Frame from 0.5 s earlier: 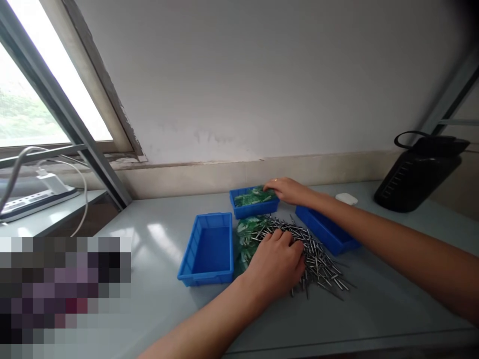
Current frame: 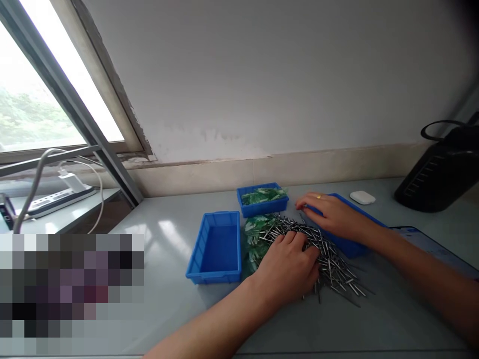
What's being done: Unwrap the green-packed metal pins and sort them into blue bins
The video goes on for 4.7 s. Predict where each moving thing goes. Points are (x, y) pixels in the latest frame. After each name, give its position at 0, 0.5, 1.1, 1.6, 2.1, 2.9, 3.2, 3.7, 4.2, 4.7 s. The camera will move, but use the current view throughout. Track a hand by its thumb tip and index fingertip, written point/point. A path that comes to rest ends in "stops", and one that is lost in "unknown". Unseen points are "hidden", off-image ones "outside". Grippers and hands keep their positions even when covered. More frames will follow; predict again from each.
green plastic pin packet: hidden hidden hidden (258, 220) (259, 221) (260, 218) (297, 204) (305, 201) (302, 210) (302, 217)
left hand: (317, 265)/(312, 260) (300, 247)/(298, 246) (279, 238)/(275, 234) (284, 239)/(275, 234) (287, 239)/(282, 235) (285, 232)/(277, 219) (294, 222)/(304, 209) (300, 215)/(299, 211) (300, 214)/(301, 221) (305, 219)/(306, 227)
right hand: (305, 210)/(296, 213) (302, 239)/(296, 241) (300, 240)/(297, 242) (301, 240)/(296, 240) (300, 239)/(295, 239) (300, 237)/(293, 234) (298, 217)/(292, 197) (312, 204)/(310, 211) (307, 217)/(311, 230) (307, 219)/(311, 235)

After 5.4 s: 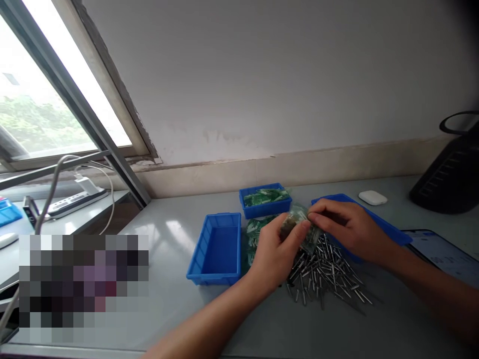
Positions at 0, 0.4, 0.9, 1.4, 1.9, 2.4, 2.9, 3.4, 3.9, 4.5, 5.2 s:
green plastic pin packet: (299, 221) (298, 208) (295, 205) (299, 214) (299, 210) (300, 211) (295, 214) (294, 215) (293, 218) stops
left hand: (306, 222)/(303, 235) (296, 215)/(297, 228) (287, 209)/(292, 212) (283, 209)/(290, 201) (293, 212)/(294, 214) (297, 214)/(296, 218) (293, 214)/(294, 218) (293, 215)/(295, 214) (295, 219)/(297, 216) (290, 220)/(296, 219) (278, 218)/(295, 212)
right hand: (311, 213)/(310, 224) (312, 210)/(310, 212) (311, 214)/(306, 213) (318, 213)/(305, 210) (313, 215)/(308, 209) (312, 214)/(306, 207) (306, 224)/(301, 212) (304, 226)/(299, 217) (303, 226)/(301, 226) (305, 226)/(300, 228) (309, 223)/(299, 226)

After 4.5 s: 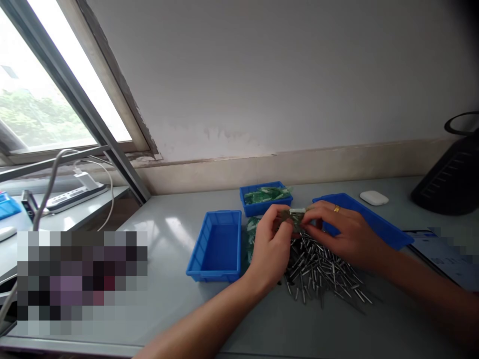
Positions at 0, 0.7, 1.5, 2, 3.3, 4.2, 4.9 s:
left hand: (292, 218)/(298, 217) (279, 216)/(297, 211) (285, 215)/(297, 212) (290, 211)/(282, 202) (302, 224)/(309, 215) (301, 226)/(308, 220) (296, 225)/(299, 230)
right hand: (307, 225)/(302, 227) (311, 222)/(301, 225) (304, 222)/(301, 214) (308, 216)/(304, 212) (313, 215)/(301, 209) (310, 214)/(304, 212) (305, 218)/(300, 220)

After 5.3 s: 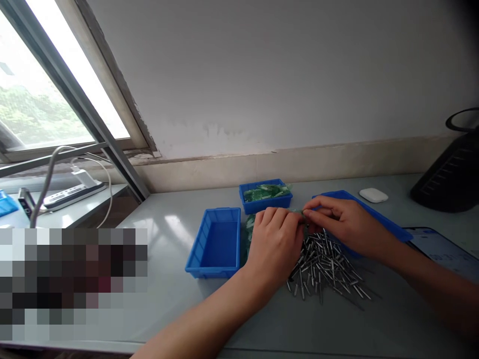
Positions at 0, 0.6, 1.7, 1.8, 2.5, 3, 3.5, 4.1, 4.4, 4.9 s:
green plastic pin packet: (302, 214) (294, 209) (304, 221) (305, 221) (303, 218) (306, 224) (297, 205) (280, 172) (267, 188) (267, 188)
left hand: (302, 226)/(301, 225) (298, 229)/(305, 224) (293, 230)/(306, 229) (300, 228)/(305, 224) (296, 213)/(298, 216) (302, 208)/(308, 222) (299, 211)/(299, 219) (332, 271)/(324, 272) (342, 299)/(327, 294) (342, 309)/(328, 296)
right hand: (306, 215)/(303, 220) (306, 213)/(307, 220) (304, 218)/(302, 227) (306, 215)/(306, 224) (310, 204)/(299, 211) (307, 211)/(304, 216) (312, 204)/(315, 209) (286, 174)/(285, 174) (271, 206)/(267, 200) (280, 212)/(280, 216)

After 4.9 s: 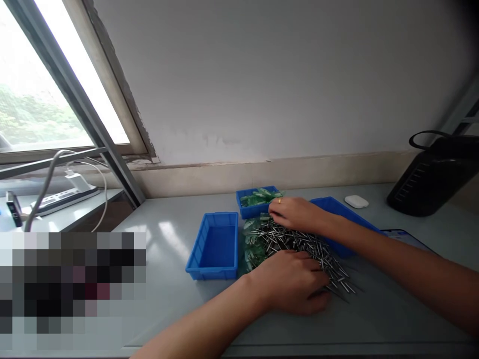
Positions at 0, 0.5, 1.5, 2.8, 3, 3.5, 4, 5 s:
green plastic pin packet: (266, 217) (304, 204) (296, 206) (297, 221) (302, 218) (314, 257) (312, 254) (298, 241)
left hand: (331, 301)/(318, 291) (295, 221)/(289, 215) (286, 210)/(286, 219) (292, 226)/(290, 234) (298, 228)/(294, 240) (308, 267)/(306, 266) (312, 269)/(306, 267) (286, 245)/(291, 226)
right hand: (275, 216)/(275, 220) (317, 198)/(313, 204) (302, 213)/(304, 220) (298, 230)/(299, 232) (304, 232)/(307, 235) (315, 259)/(311, 249) (323, 264)/(316, 257) (310, 243)/(296, 231)

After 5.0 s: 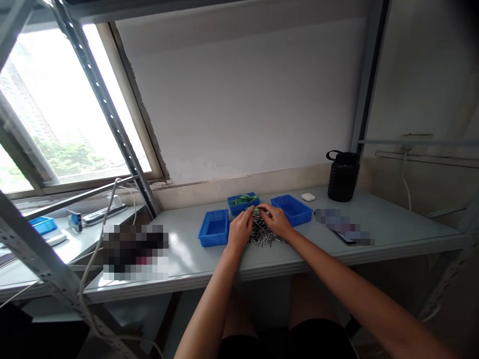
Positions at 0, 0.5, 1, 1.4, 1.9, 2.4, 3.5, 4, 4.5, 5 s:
left hand: (250, 215)/(253, 206) (253, 217)/(251, 206) (251, 217)/(254, 214) (249, 216)/(253, 213) (252, 218)/(256, 212) (252, 217)/(252, 207) (256, 221)/(258, 218) (261, 222)/(263, 217) (255, 218)/(257, 214) (256, 219)/(258, 215)
right hand: (261, 212)/(256, 208) (263, 215)/(261, 215) (260, 218)/(257, 213) (265, 214)/(258, 211) (263, 215)/(265, 221) (264, 214)/(266, 222) (261, 221)/(257, 211) (263, 220)/(259, 218) (264, 216)/(264, 218) (260, 222)/(259, 213)

